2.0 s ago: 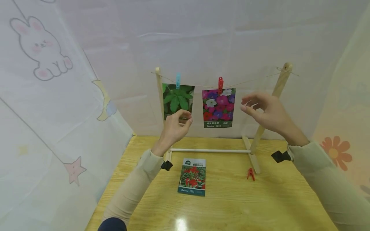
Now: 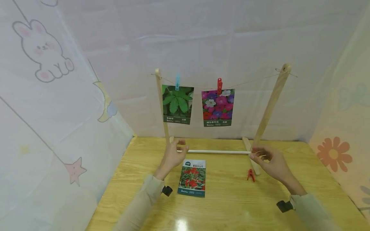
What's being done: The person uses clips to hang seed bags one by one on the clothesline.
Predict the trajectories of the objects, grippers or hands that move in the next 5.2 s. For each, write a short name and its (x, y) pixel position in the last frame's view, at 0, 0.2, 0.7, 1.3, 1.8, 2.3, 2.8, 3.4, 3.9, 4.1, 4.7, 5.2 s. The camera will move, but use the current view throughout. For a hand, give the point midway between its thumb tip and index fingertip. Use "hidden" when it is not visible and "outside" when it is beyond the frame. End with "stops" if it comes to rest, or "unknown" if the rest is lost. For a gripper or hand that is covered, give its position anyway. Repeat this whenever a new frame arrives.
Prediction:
red-flower seed packet: (193, 178) (193, 178) (193, 178) (193, 178) (192, 177) (192, 178) (192, 177) (193, 177) (195, 177) (196, 177) (201, 174) (206, 169)
red plastic clothespin: (251, 175) (251, 175) (251, 175) (251, 174) (251, 174) (251, 174) (251, 174) (249, 173) (250, 175) (251, 174) (254, 170) (258, 167)
left hand: (191, 145) (192, 149) (193, 156) (193, 162) (191, 168) (191, 169) (191, 169) (187, 166) (189, 168) (191, 168) (196, 162) (202, 157)
right hand: (255, 154) (255, 158) (255, 167) (255, 176) (254, 178) (254, 179) (252, 181) (253, 180) (257, 179) (259, 178) (263, 174) (266, 170)

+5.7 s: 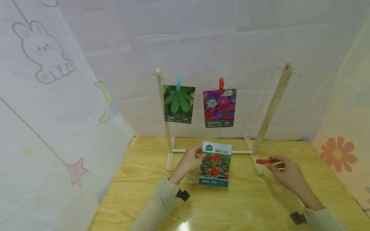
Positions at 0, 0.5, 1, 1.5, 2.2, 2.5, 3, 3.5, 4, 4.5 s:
red-flower seed packet: (216, 164) (224, 159) (229, 151) (233, 142) (242, 132) (244, 128) (248, 122) (251, 115) (255, 113) (256, 110)
red plastic clothespin: (264, 162) (271, 157) (276, 151) (279, 141) (283, 128) (286, 120) (288, 107) (286, 94) (282, 85) (275, 81)
left hand: (210, 154) (217, 150) (223, 144) (225, 134) (232, 122) (235, 118) (238, 112) (241, 106) (246, 105) (247, 101)
right hand: (273, 163) (278, 156) (282, 149) (286, 141) (290, 127) (292, 118) (294, 105) (294, 89) (291, 79) (283, 72)

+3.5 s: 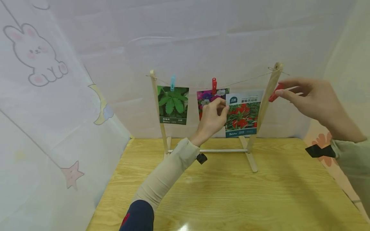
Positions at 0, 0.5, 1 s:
red plastic clothespin: (276, 92) (272, 85) (265, 80)
left hand: (234, 106) (239, 105) (239, 101)
right hand: (283, 88) (280, 78) (273, 72)

